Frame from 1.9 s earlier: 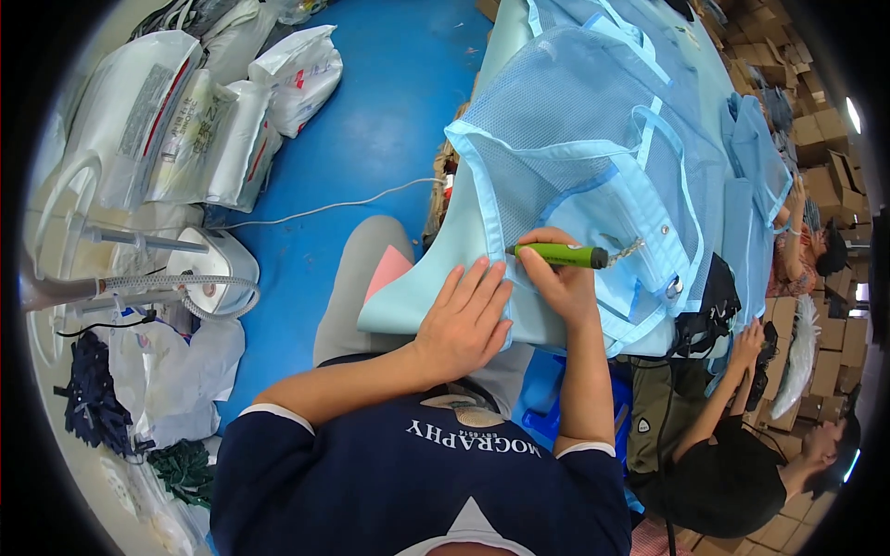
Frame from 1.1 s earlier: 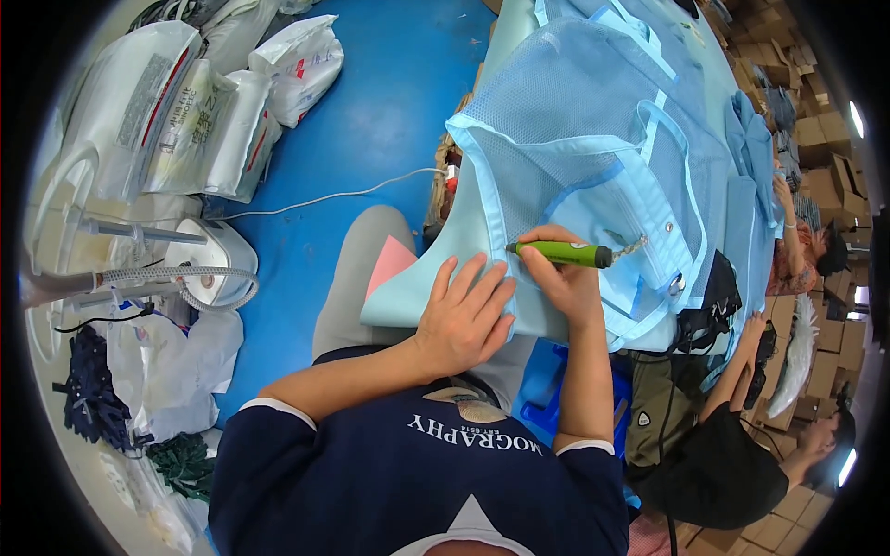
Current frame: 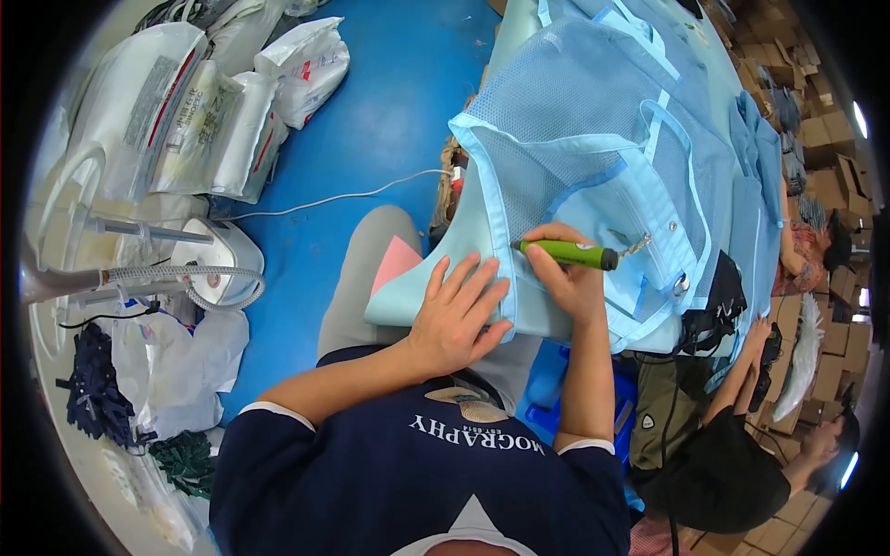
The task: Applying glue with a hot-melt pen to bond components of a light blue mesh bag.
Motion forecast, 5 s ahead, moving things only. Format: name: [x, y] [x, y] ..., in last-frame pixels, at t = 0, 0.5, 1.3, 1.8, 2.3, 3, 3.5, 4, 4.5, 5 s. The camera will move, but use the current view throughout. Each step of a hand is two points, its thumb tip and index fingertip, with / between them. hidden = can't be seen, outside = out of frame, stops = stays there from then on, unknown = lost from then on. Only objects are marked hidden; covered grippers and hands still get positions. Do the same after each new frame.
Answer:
green hot-melt pen: [570, 253] [554, 239] [556, 240] [556, 238] [553, 236] [548, 236] [546, 230] [554, 232] [547, 228] [540, 235]
right hand: [527, 251]/[528, 240] [515, 247]/[519, 237] [514, 248]/[518, 240] [514, 245]/[518, 236] [510, 243]/[516, 236] [507, 243]/[511, 237] [506, 240]/[511, 238] [512, 240]/[516, 235] [508, 237]/[511, 232] [503, 242]/[508, 238]

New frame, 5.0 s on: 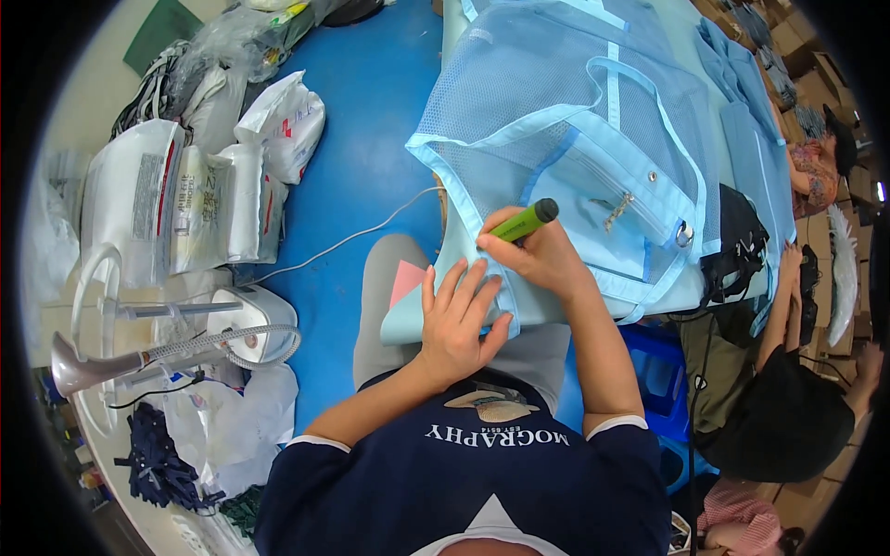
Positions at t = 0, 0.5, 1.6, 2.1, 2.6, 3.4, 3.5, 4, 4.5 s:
green hot-melt pen: [520, 225] [510, 225] [506, 233] [521, 221] [531, 229] [518, 233] [515, 231] [595, 261] [640, 324]
light blue mesh tote bag: [573, 128] [582, 130] [579, 131] [581, 129] [582, 130] [586, 130] [588, 129] [621, 158] [603, 151]
left hand: [505, 316]/[498, 281] [503, 314]/[496, 280] [504, 315]/[496, 279] [503, 315]/[496, 278] [503, 314]/[496, 280] [500, 314]/[493, 279] [499, 314]/[493, 279] [460, 296]/[473, 268] [443, 251]/[480, 243]
right hand: [485, 242]/[491, 237] [482, 243]/[490, 238] [481, 246]/[486, 237] [489, 241]/[490, 230] [495, 242]/[496, 233] [486, 250]/[485, 238] [483, 250]/[483, 238] [562, 253]/[569, 234] [640, 311]/[646, 292]

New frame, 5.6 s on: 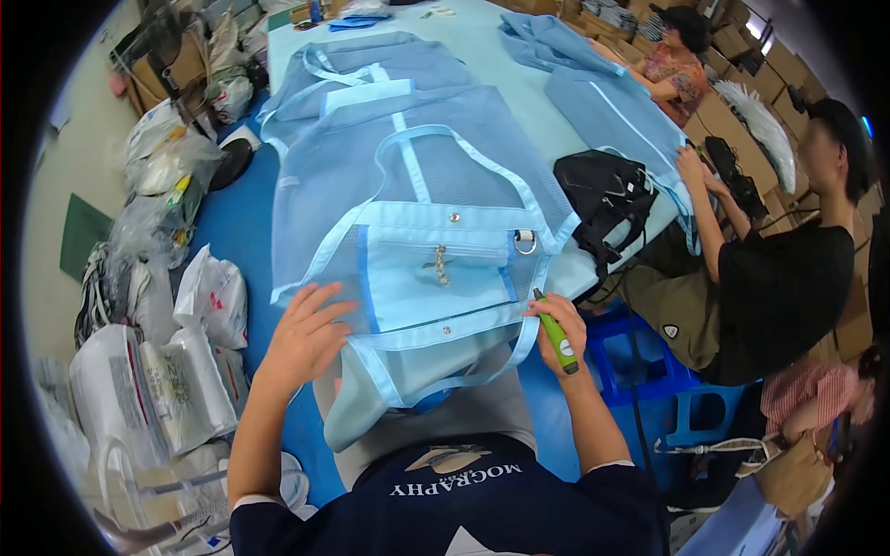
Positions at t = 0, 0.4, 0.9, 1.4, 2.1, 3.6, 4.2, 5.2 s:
green hot-melt pen: [556, 335] [587, 216] [544, 257] [525, 262] [533, 285] [533, 327] [536, 327] [553, 327]
light blue mesh tote bag: [421, 222] [427, 189] [413, 208] [418, 206] [410, 208] [406, 215] [409, 214] [393, 219]
left hand: [343, 340]/[346, 334] [335, 213]/[325, 223] [338, 248]/[328, 250] [370, 256]/[377, 227] [475, 276]/[478, 238] [498, 313]/[507, 287] [473, 344]/[490, 317] [477, 345]/[490, 320]
right hand: [540, 317]/[537, 303] [565, 202]/[565, 192] [513, 244]/[531, 224] [498, 254]/[524, 229] [509, 273]/[528, 251] [511, 315]/[524, 290] [508, 325]/[523, 292] [517, 329]/[521, 317]

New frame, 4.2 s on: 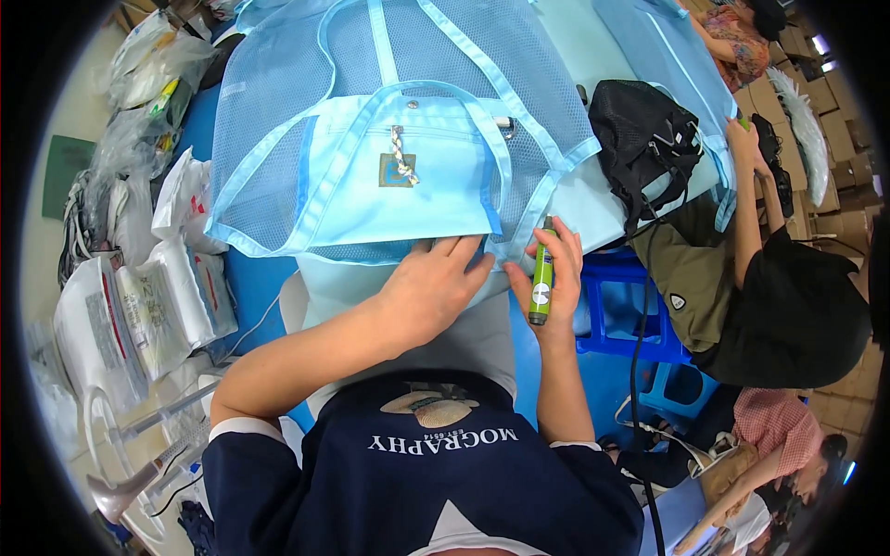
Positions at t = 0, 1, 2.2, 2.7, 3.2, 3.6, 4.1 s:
green hot-melt pen: [542, 277] [563, 283] [566, 264] stops
light blue mesh tote bag: [400, 114] [384, 118] stops
left hand: [464, 286]/[489, 256] [468, 287]/[488, 259] [468, 284]/[489, 263] [468, 280]/[490, 261] [470, 275]/[499, 252] [472, 271]/[502, 245] [473, 271]/[505, 245]
right hand: [508, 266]/[535, 232] [519, 274]/[527, 261] [526, 259]/[524, 253] stops

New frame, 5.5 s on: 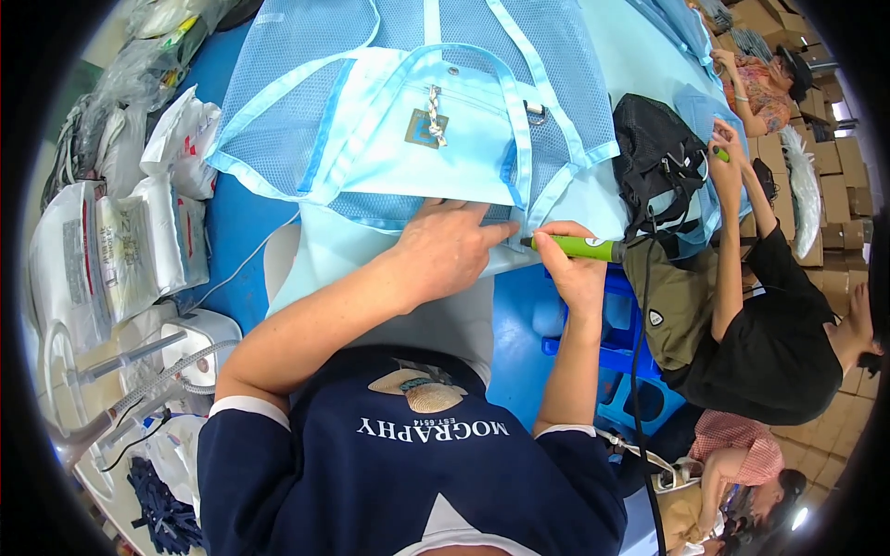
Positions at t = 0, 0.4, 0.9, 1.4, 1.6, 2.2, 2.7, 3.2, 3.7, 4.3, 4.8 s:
green hot-melt pen: [574, 247] [573, 250] [570, 242] [567, 246] [563, 244] [561, 243] [574, 246] [570, 247] [582, 249] [566, 250] [562, 229]
light blue mesh tote bag: [421, 75] [423, 72] [440, 76] [436, 78] [435, 78] [435, 75] [437, 76] [437, 76] [436, 75] [429, 73] [423, 71]
left hand: [480, 248]/[510, 229] [476, 247]/[508, 227] [471, 247]/[509, 225] [467, 246]/[506, 226] [464, 245]/[504, 225] [467, 245]/[508, 224] [467, 243]/[507, 225] [467, 246]/[504, 225] [482, 231]/[511, 219] [490, 249]/[517, 215] [493, 249]/[524, 218]
right hand: [533, 243]/[538, 239] [531, 241]/[536, 237] [532, 230]/[535, 235] [525, 236]/[530, 235] [519, 238]/[524, 234] [520, 240]/[525, 234] [533, 250]/[531, 240] [530, 247]/[530, 236] [545, 247]/[545, 236] [525, 252]/[525, 240] [521, 240]/[521, 234]

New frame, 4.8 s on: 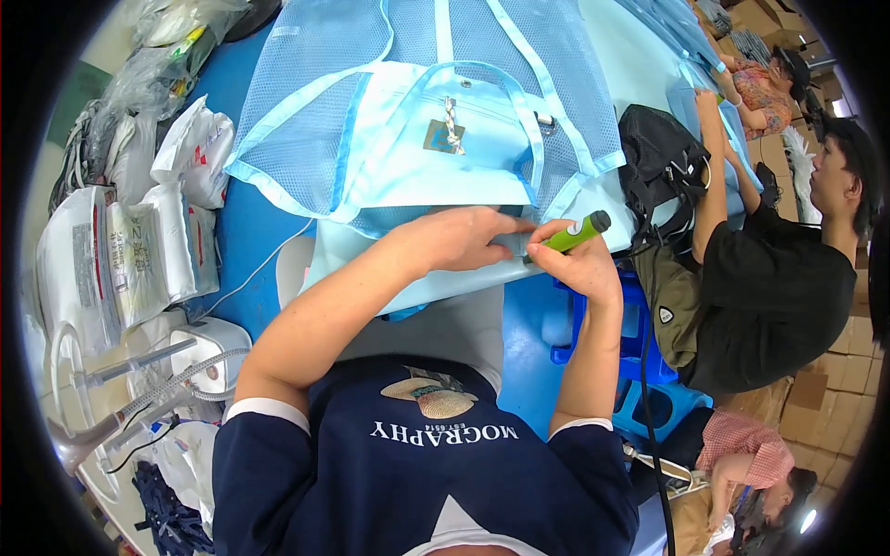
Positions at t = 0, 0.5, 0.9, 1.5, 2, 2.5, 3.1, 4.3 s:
green hot-melt pen: [570, 236] [578, 235] [581, 236] [589, 254] [597, 254] [590, 309] [566, 313] [569, 292]
left hand: [504, 257]/[534, 228] [503, 256]/[536, 226] [503, 255]/[532, 225] [504, 257]/[532, 224] [505, 257]/[531, 225] [443, 289]/[481, 270] [370, 286]/[386, 261] [467, 312]/[487, 272]
right hand: [531, 248]/[531, 242] [536, 242]/[538, 239] [538, 244]/[538, 240] [558, 246]/[557, 242] [570, 240]/[570, 231] [583, 284]/[598, 266] [552, 286]/[564, 264] [539, 271]/[547, 256]

